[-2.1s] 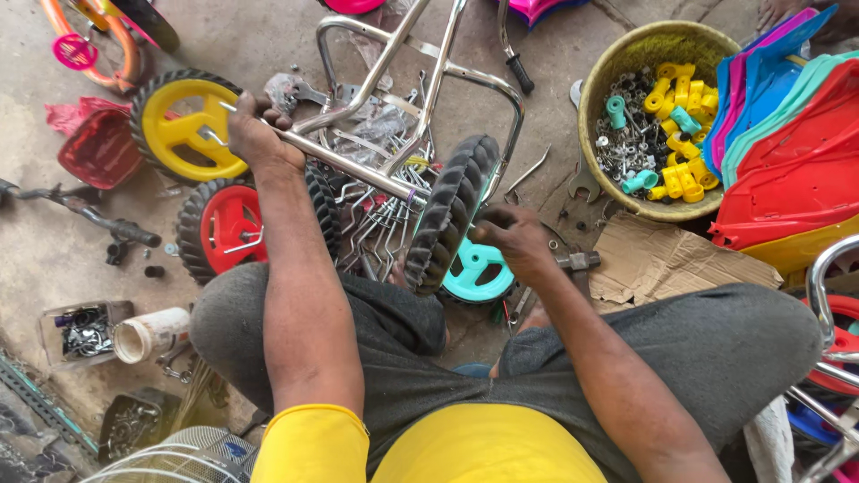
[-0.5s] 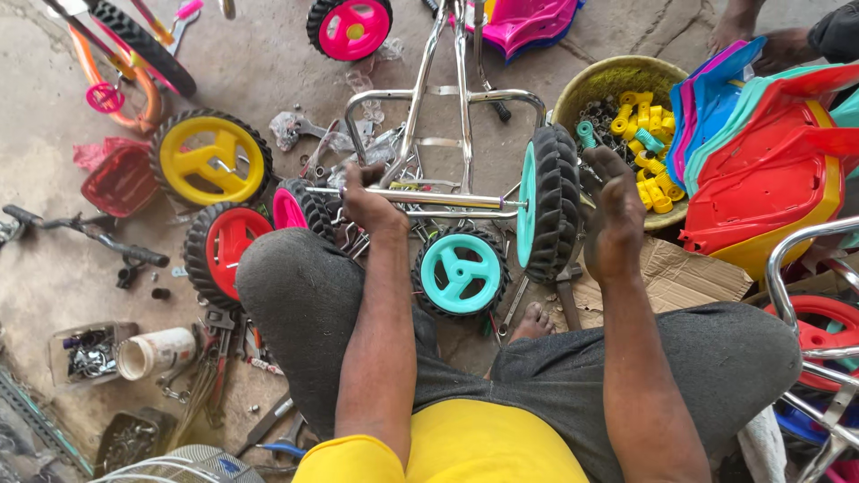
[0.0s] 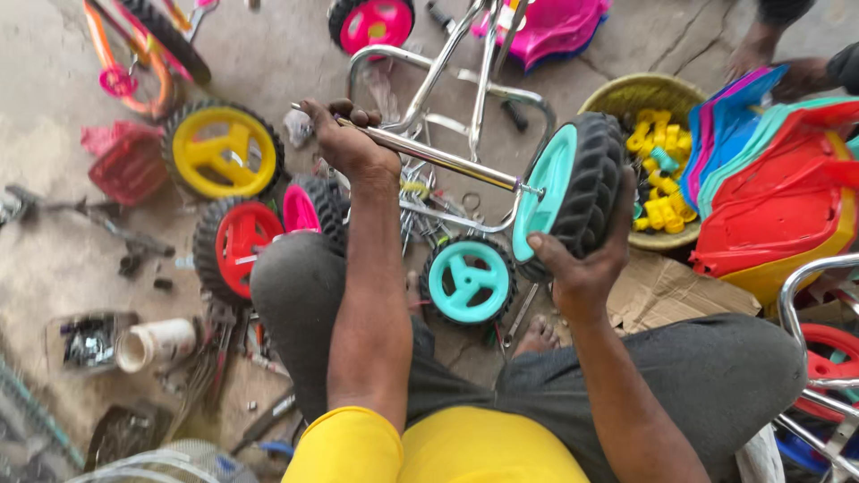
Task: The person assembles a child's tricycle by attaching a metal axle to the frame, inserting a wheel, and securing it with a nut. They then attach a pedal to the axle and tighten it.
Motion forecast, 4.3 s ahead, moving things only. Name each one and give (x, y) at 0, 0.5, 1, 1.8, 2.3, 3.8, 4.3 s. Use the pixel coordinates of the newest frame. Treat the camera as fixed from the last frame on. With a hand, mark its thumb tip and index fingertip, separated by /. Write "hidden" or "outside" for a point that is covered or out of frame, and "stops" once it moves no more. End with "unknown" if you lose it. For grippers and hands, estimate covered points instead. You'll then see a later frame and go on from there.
chrome tricycle frame with axle: (443, 114) (435, 80) (420, 80) (428, 111) (452, 119) (452, 100) (449, 92)
turquoise wheel with black tyre: (569, 195) (589, 191) (489, 242) (487, 229) (487, 229) (487, 229) (491, 208)
turquoise wheel with black tyre: (468, 280) (468, 280) (468, 280) (467, 299) (605, 278) (630, 268) (630, 268)
left hand: (296, 102)/(335, 104) outside (485, 65)/(491, 95) (493, 114)/(489, 133) (528, 132)/(515, 151) (524, 106)/(516, 127) (519, 71)/(518, 99)
right hand: (534, 231)/(625, 163) (569, 243)/(653, 190) (530, 247)/(533, 228) (506, 267)/(513, 253) (651, 277)/(665, 265) (575, 289)/(591, 291) (572, 326)/(584, 332)

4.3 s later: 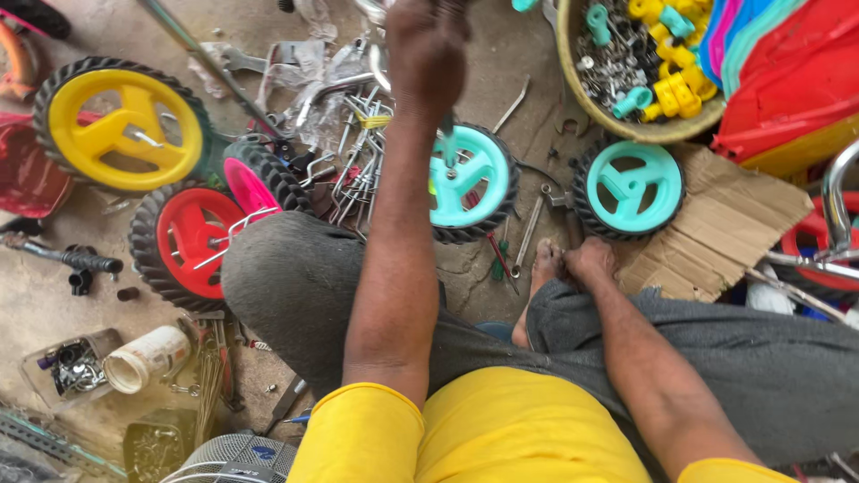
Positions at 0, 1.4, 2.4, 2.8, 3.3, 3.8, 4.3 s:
chrome tricycle frame with axle: (369, 34) (394, 56) (377, 70) (386, 57) (387, 49) (386, 45) (394, 46)
hammer with dark handle: (572, 225) (481, 246) (481, 258) stops
left hand: outside/(466, 18) (525, 65)/(495, 86) (528, 88)/(517, 96) (538, 91)/(520, 103) (554, 109)/(525, 78) (494, 20)/(476, 4) (486, 39)/(483, 22)
right hand: (570, 252)/(583, 254) (468, 246)/(476, 243) (528, 189)/(528, 188) (526, 194)/(523, 197) (541, 171)/(543, 171) (560, 145)/(560, 146) (548, 100)/(546, 101)

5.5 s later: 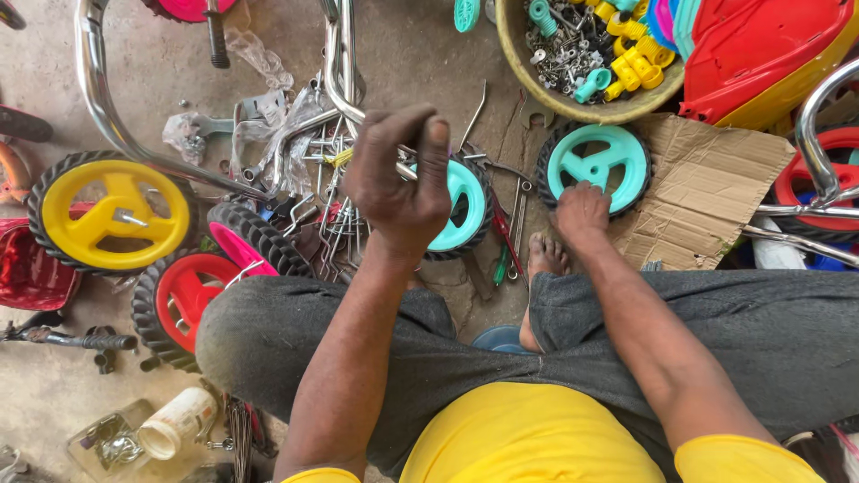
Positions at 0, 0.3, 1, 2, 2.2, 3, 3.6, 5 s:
turquoise wheel with black tyre: (596, 169) (579, 177) (589, 78) (597, 196) (599, 198) (579, 242) stops
left hand: (434, 122)/(428, 114) (507, 163)/(497, 155) (574, 136)/(537, 84) (609, 222)/(583, 177) (605, 229)/(579, 186) (544, 203)/(531, 186) (546, 213)/(533, 197) (354, 155)/(340, 134)
right hand: (549, 213)/(570, 198) (577, 158)/(585, 165) (591, 159)/(597, 161) (627, 157)/(621, 163) (689, 138)/(678, 145) (587, 50)/(589, 47) (571, 41)/(581, 34) (427, 153)/(423, 127)

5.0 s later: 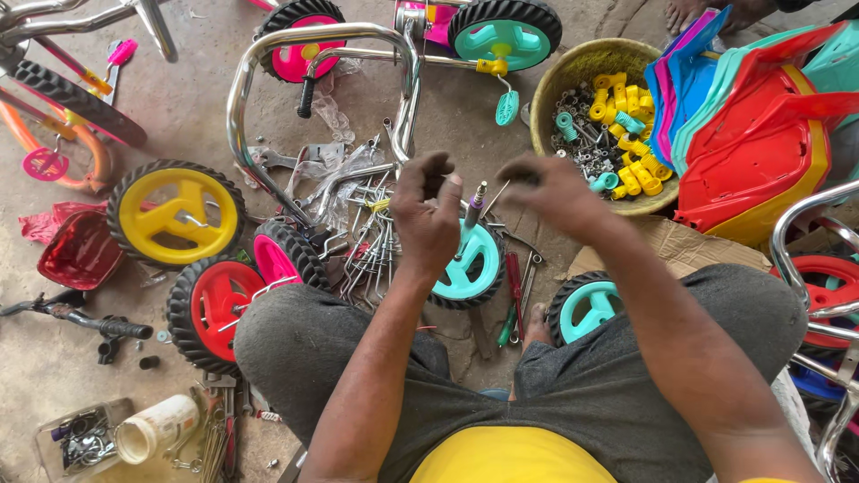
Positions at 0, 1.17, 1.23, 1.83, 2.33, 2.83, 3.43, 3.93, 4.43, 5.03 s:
chrome tricycle frame with axle: (400, 127) (405, 145) (404, 146) (410, 153) (411, 151) (409, 155) (413, 155) (415, 139) (411, 147) (408, 146)
metal pliers: (518, 241) (518, 241) (518, 241) (518, 241) (518, 241) (518, 241) (518, 241) (531, 249) (545, 256) (555, 251)
left hand: (452, 180)/(445, 163) (488, 207)/(485, 199) (488, 208)/(484, 195) (493, 203)/(489, 174) (508, 185)/(505, 180) (506, 185)/(501, 181) (510, 187)/(504, 179) (509, 192)/(504, 179) (503, 195)/(498, 182) (498, 196)/(495, 184)
right hand: (503, 197)/(502, 178) (489, 206)/(488, 185) (487, 208)/(486, 186) (498, 189)/(497, 175) (498, 338)/(513, 326) (483, 335)/(494, 333) (500, 318)/(508, 312) (522, 238)/(523, 237) (559, 245)/(553, 239) (489, 195)/(494, 173)

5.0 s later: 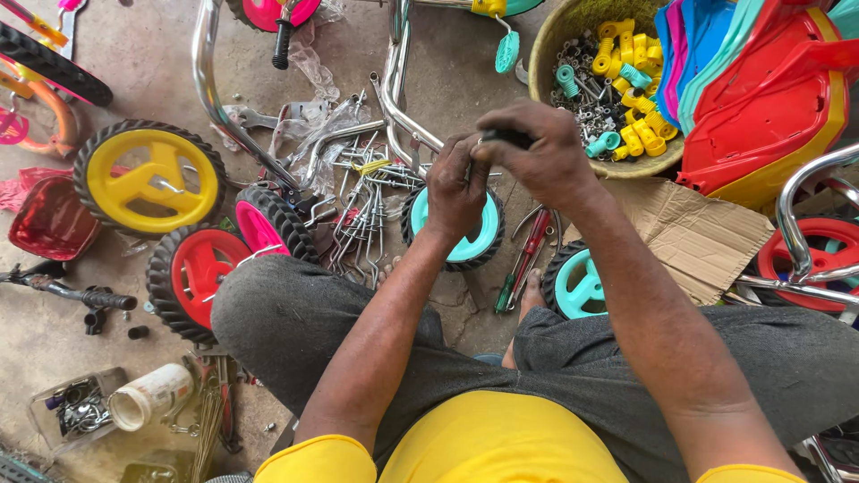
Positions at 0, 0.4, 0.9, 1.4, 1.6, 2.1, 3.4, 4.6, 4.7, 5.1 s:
chrome tricycle frame with axle: (392, 97) (392, 101) (388, 88) (398, 77) stops
turquoise wheel with black tyre: (585, 283) (585, 283) (585, 283) (604, 282) (608, 281) (538, 133) (499, 160) (512, 170) (504, 171) (483, 177)
small dark nut: hidden hidden hidden hidden hidden hidden hidden (581, 93) (587, 89) (505, 136)
left hand: (490, 151)/(488, 137) (493, 154)/(487, 145) (494, 162)/(473, 118) (498, 147)/(493, 82) (495, 142)/(491, 84) (407, 122)/(431, 73) (448, 128)/(435, 89) (448, 121)/(438, 82) (441, 128)/(439, 92) (440, 132)/(428, 98)
right hand: (481, 149)/(486, 123) (475, 159)/(479, 144) (476, 156)/(481, 129) (631, 273)/(648, 251) (630, 269)/(647, 250) (598, 129)/(626, 149) (502, 101)/(530, 77) (585, 81)/(579, 50) (593, 93)/(585, 62) (522, 121)/(511, 114)

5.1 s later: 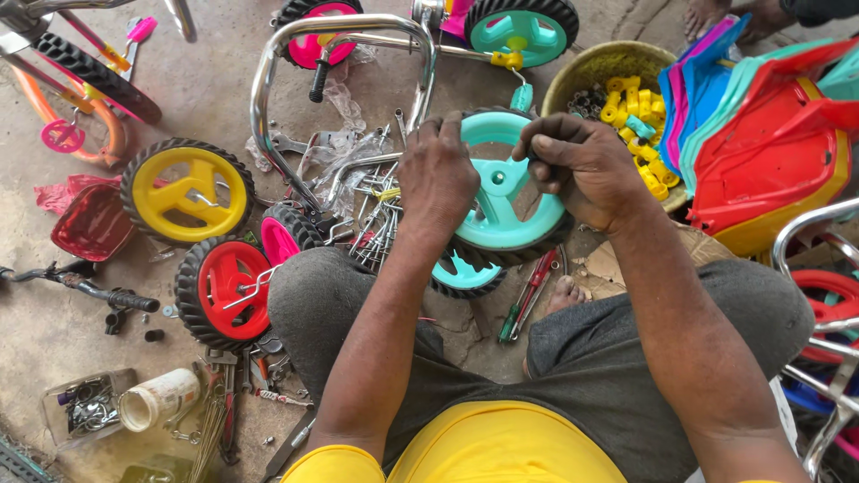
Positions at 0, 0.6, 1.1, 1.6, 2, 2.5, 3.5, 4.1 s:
turquoise wheel with black tyre: (499, 185) (500, 183) (497, 178) (493, 172) (494, 172) (504, 181) (504, 181) (501, 163)
small dark nut: (521, 152) (496, 173) (495, 168) (497, 170) (500, 171) (502, 173) hidden (503, 155)
left hand: (463, 148)/(455, 119) (472, 152)/(482, 129) (485, 163)/(496, 139) (490, 168)/(494, 137) (494, 168)/(498, 138) (493, 181)/(500, 156) (503, 175)/(502, 170) (496, 169)/(499, 146)
right hand: (537, 139)/(527, 134) (507, 173)/(499, 164) (501, 168)/(498, 153) (510, 188)/(495, 170) (508, 182)/(498, 167) (550, 155)/(525, 127) (568, 128)/(551, 126) (528, 133)/(527, 126)

